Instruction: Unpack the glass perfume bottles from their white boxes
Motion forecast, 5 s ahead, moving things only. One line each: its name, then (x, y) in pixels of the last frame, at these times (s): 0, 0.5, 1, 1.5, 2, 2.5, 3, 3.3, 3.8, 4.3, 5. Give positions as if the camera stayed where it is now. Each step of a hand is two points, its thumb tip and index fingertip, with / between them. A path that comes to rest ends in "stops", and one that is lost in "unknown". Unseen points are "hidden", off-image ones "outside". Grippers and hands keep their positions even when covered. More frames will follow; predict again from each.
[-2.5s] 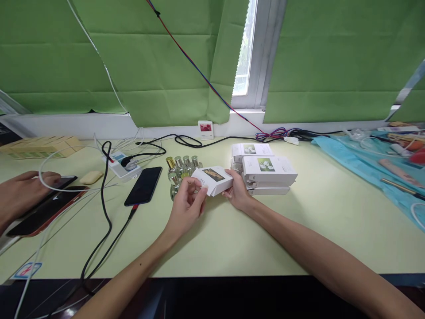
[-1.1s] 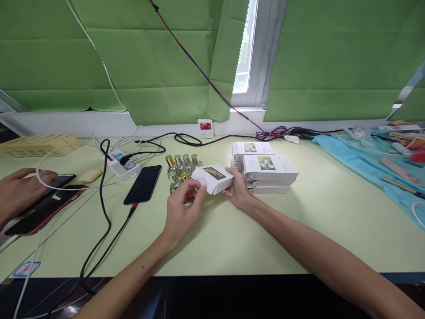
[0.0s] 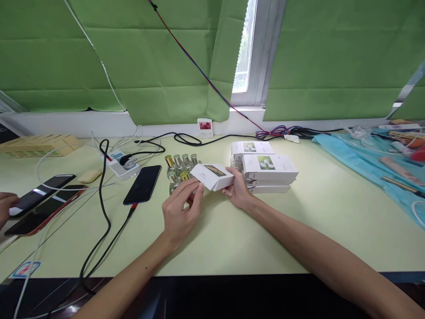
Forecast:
left hand: (202, 189)/(205, 188) (202, 188)/(205, 191) (202, 189)/(205, 192) (202, 189)/(204, 191) (202, 189)/(204, 191) (203, 188)/(204, 190) (204, 189)/(202, 187) (204, 188)/(200, 185) (206, 190)/(207, 183) (217, 200)/(221, 182) (214, 197)/(219, 182)

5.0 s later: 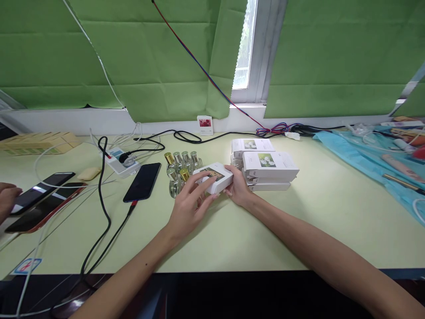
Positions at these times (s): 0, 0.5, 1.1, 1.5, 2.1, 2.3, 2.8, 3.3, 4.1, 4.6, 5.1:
left hand: (214, 194)/(218, 179) (213, 193)/(216, 179) (215, 195)/(214, 179) (211, 190)/(205, 177) (211, 190)/(204, 180) (211, 190)/(204, 180) (211, 189)/(201, 173) (209, 188)/(202, 174) stops

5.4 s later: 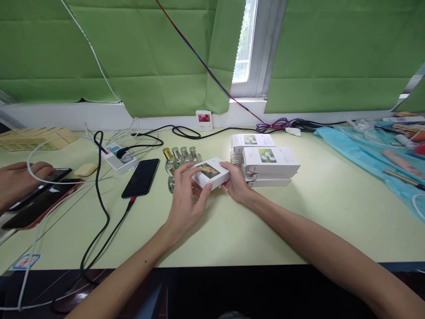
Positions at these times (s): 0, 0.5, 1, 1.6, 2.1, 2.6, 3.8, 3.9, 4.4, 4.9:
left hand: (209, 184)/(203, 172) (209, 184)/(203, 171) (209, 184)/(201, 170) (211, 184)/(191, 165) (209, 183)/(188, 164) (201, 177)/(190, 168) (205, 179)/(195, 168) (204, 180)/(197, 167) (211, 188)/(215, 174) (219, 198)/(220, 177)

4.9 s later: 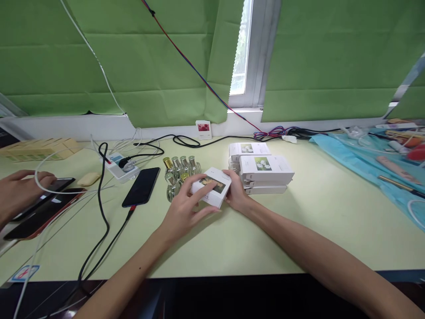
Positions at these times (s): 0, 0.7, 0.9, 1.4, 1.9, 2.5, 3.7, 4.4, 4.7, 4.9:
white perfume box with yellow flower picture: (212, 186) (215, 169) (217, 166) (222, 164) stops
left hand: (217, 206)/(218, 185) (220, 173)/(215, 155) (225, 166)/(218, 147) (222, 154)/(226, 148) (224, 147)/(226, 149) (225, 149)/(225, 150) (226, 146)/(224, 154) (228, 147)/(227, 143) (230, 147)/(230, 145) (227, 148)/(228, 149)
right hand: (222, 171)/(221, 179) (224, 167)/(213, 178) (225, 166)/(211, 175) (230, 167)/(214, 177) (229, 168)/(213, 179) (230, 168)/(211, 179) (230, 163)/(215, 176) (229, 168)/(216, 175) stops

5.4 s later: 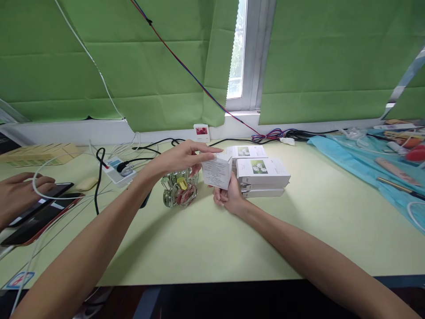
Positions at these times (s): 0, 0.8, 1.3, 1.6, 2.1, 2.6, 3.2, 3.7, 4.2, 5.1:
white perfume box with yellow flower picture: (217, 170) (221, 169) (221, 169) (219, 168) (215, 168) (212, 168) (209, 165) (207, 152) (206, 155) (194, 156)
left hand: (216, 157)/(222, 155) (223, 152)/(226, 152) (226, 155)/(226, 152) (221, 152)/(220, 147) (224, 154)/(213, 160) (213, 158)/(208, 156) (209, 155)/(204, 152) (209, 145)/(206, 139) (206, 153)/(201, 147) (193, 152)/(189, 147)
right hand: (227, 171)/(211, 182) (228, 172)/(214, 178) (227, 173)/(214, 176) (225, 173)/(213, 177) (220, 169)/(216, 174) (215, 171)/(215, 176) (213, 171)/(212, 176) (216, 173)/(214, 176) (216, 173)/(214, 177) (215, 173)/(211, 179)

